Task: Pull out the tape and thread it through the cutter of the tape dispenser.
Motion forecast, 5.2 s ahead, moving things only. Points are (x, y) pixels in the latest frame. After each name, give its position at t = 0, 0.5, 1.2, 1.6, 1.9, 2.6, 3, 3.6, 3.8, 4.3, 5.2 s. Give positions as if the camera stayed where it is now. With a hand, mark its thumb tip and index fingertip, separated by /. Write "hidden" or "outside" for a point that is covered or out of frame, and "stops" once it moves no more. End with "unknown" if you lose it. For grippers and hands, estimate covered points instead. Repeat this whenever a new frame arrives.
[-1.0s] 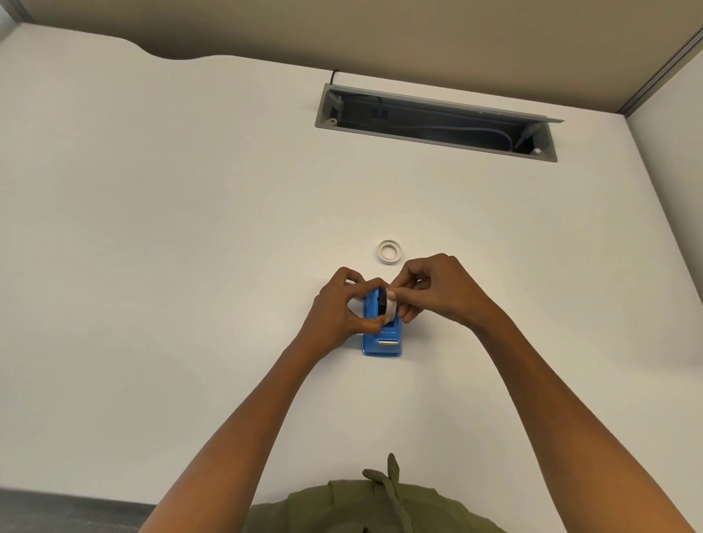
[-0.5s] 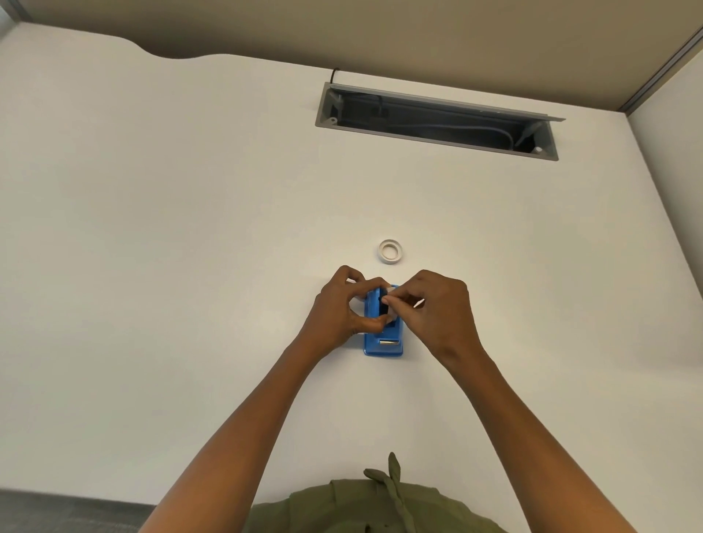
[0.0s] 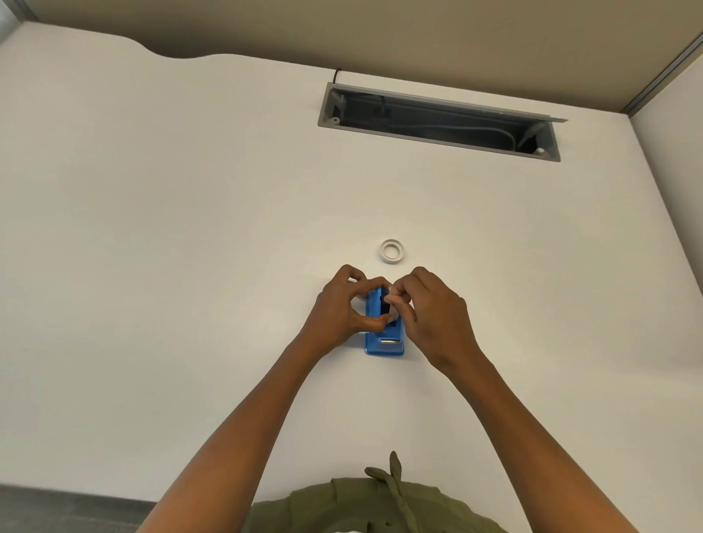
left hand: (389, 319)/(385, 284) (389, 319)/(385, 283) (391, 317)/(385, 283) (396, 352)/(387, 271) (388, 359)/(383, 278) (390, 358)/(390, 272) (389, 358)/(387, 275) (389, 357)/(386, 276) (389, 357)/(385, 274) (388, 354)/(381, 270) (390, 353)/(379, 266)
right hand: (394, 291)/(397, 293) (404, 277)/(398, 281) (395, 294)/(396, 294) (398, 289)/(400, 292) (401, 300)/(400, 301) (408, 317)/(413, 321) (406, 330)/(411, 330) (406, 334)/(410, 338) (407, 333)/(411, 338) (404, 329)/(412, 347) (409, 345)/(409, 345)

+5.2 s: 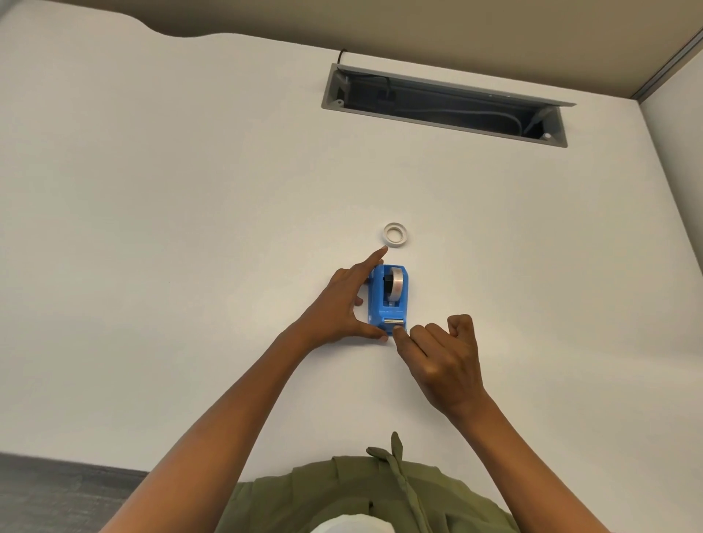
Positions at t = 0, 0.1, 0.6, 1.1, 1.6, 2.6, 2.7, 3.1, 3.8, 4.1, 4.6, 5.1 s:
left hand: (391, 334)/(382, 248) (392, 334)/(382, 249) (392, 335)/(382, 249) (393, 337)/(383, 249) (393, 336)/(393, 258) (393, 335)/(396, 263) (393, 334)/(395, 263) (393, 333)/(395, 262) (393, 334)/(396, 262) (392, 333)/(395, 262) (393, 335)/(391, 254) (392, 332)/(386, 251)
right hand: (411, 325)/(411, 326) (410, 328)/(411, 325) (408, 310)/(407, 292) (404, 310)/(403, 309) (403, 322)/(411, 321) (401, 323)/(410, 320) (402, 324)/(409, 319) (404, 336)/(407, 331) (398, 336)/(411, 306) (397, 320)/(401, 314) (399, 317)/(403, 319) (401, 322)/(407, 319)

